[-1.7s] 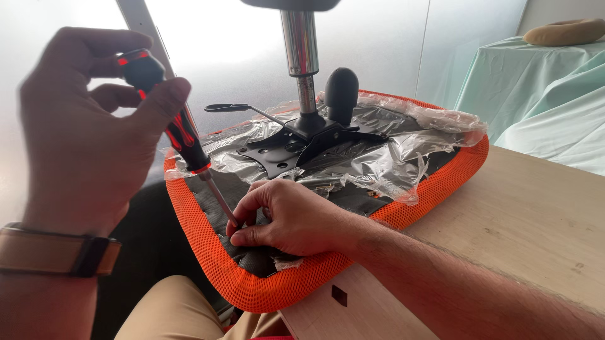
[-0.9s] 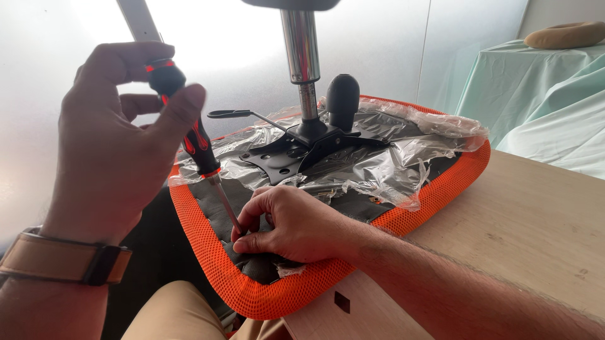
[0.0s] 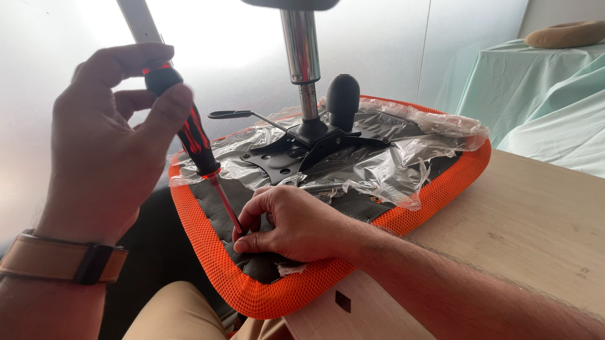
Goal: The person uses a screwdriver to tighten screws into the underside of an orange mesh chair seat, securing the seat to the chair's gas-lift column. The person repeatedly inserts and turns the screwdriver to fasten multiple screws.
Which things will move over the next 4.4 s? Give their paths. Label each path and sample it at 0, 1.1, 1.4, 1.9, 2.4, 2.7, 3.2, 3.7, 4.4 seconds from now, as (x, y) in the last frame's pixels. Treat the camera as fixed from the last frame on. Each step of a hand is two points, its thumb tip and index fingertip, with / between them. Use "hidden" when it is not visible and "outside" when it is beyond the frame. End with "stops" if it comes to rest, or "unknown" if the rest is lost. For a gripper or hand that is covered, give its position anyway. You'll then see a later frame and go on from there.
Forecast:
left hand: (183, 99)/(162, 58) (204, 108)/(161, 60) (184, 108)/(144, 33) (184, 98)/(155, 44) (186, 97)/(162, 56) (197, 100)/(159, 48) (192, 101)/(159, 55) (183, 89)/(160, 56) (169, 95)/(158, 37)
right hand: (237, 252)/(241, 243) (238, 253)/(241, 242) (238, 251)/(241, 240) (236, 253)/(238, 241) (238, 251)/(240, 239) (236, 250)/(240, 238) (239, 244)/(236, 238) (234, 234)/(225, 219) (231, 238)/(235, 229)

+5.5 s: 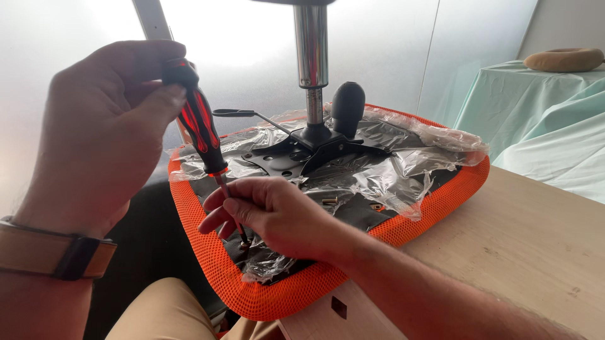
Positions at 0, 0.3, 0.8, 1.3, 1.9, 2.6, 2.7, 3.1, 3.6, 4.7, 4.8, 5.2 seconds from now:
red and black screwdriver: (206, 144) (203, 145) (203, 142) (202, 141) (217, 142) (201, 142) (199, 141) (196, 141) (199, 141) (192, 141) (191, 142) (200, 141)
left hand: (179, 86)/(181, 56) (195, 84)/(172, 55) (189, 93)/(176, 55) (173, 76)/(171, 50) (209, 84)/(193, 50) (162, 69)/(171, 42) (147, 75)/(164, 49) (145, 80)/(158, 47) (160, 83)/(163, 51) (158, 76)/(160, 54) (155, 74)/(158, 46) (174, 82)/(174, 53)
right hand: (222, 205)/(202, 205) (224, 210)/(215, 210) (215, 195)/(210, 185) (200, 177)/(214, 163) (191, 166)/(194, 160) (191, 170)/(201, 158) (186, 176)/(195, 163) (194, 162)/(200, 151) (183, 175)/(202, 153) (180, 162)/(183, 163) (203, 150)/(179, 157) (204, 154)/(182, 163)

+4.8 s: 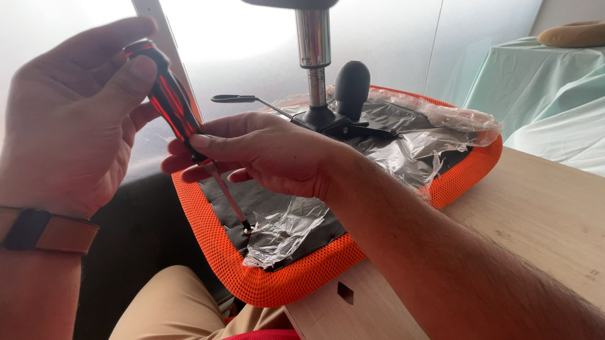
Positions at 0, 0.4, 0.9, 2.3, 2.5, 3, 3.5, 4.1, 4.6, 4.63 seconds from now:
red and black screwdriver: (186, 130) (195, 130) (193, 132) (218, 126) (221, 113) (243, 106) (273, 99) (265, 101) (270, 103) (271, 104)
small dark screw: (248, 230) (248, 231) (250, 230) (284, 190) (291, 183) (289, 185) hidden hidden hidden hidden
left hand: (146, 60)/(148, 31) (165, 68)/(165, 39) (177, 88)/(166, 41) (202, 95)/(172, 58) (206, 76)/(170, 31) (234, 69)/(209, 24) (270, 49)/(270, 21) (248, 46)/(251, 14) (278, 46)/(270, 21) (278, 48)/(272, 18)
right hand: (197, 138)/(176, 148) (199, 142)/(180, 153) (212, 190)/(213, 166) (295, 160)/(295, 152) (297, 185)/(293, 176) (289, 182)/(290, 172) (288, 186)/(292, 175) (283, 184)/(288, 175) stops

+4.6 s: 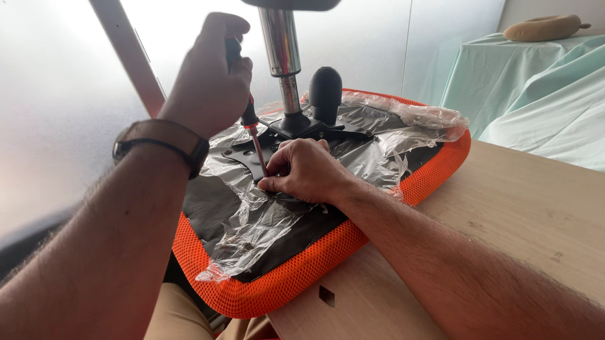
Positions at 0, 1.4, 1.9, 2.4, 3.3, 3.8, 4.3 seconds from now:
red and black screwdriver: (247, 109) (243, 106) (237, 109) (237, 111) (238, 109) (229, 114) (225, 116)
left hand: (250, 54)/(242, 25) (235, 53)/(238, 17) (226, 54)/(222, 21) (229, 61)/(222, 33) (229, 52)/(229, 25) (223, 59)/(206, 36) (217, 70)/(201, 45)

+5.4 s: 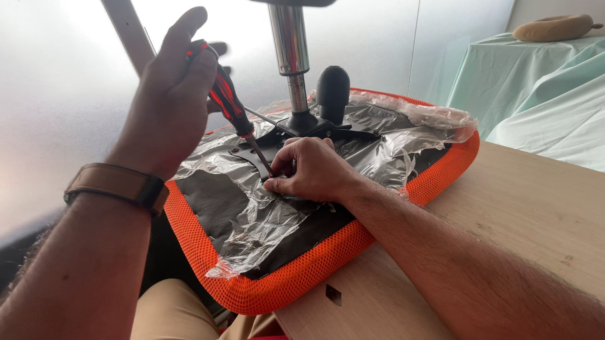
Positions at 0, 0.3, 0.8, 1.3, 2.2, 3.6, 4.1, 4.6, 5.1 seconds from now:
red and black screwdriver: (235, 113) (232, 115) (229, 114) (243, 109) (249, 106) (256, 104) (253, 104) (254, 104) (239, 111)
left hand: (208, 50)/(205, 8) (232, 55)/(209, 43) (205, 52)/(201, 35) (229, 42)/outside (249, 59)/(228, 40) (263, 64)/(239, 57) (247, 48)/(251, 51) (255, 62)/(238, 67) (244, 67)/(239, 60)
right hand: (265, 190)/(274, 177) (288, 182)/(273, 174) (287, 182)/(272, 174) (287, 178)/(272, 171) (265, 176)/(268, 168) (268, 182)/(266, 175) stops

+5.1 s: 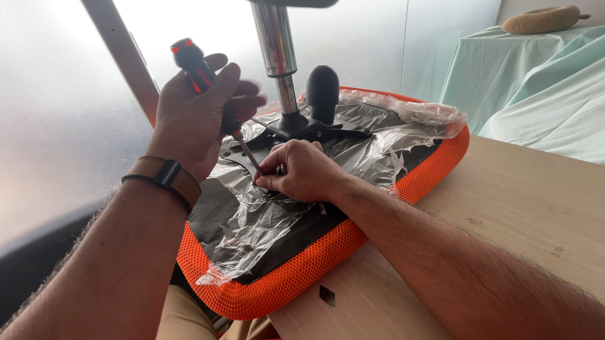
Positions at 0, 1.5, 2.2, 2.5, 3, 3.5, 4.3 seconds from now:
red and black screwdriver: (225, 113) (241, 105) (227, 109) (238, 105) (234, 109) stops
left hand: (228, 68)/(224, 62) (239, 75)/(239, 72) (246, 94)/(232, 83) (236, 87)/(247, 86) (232, 77)/(217, 63) (219, 61)/(219, 68) (242, 85)/(231, 76)

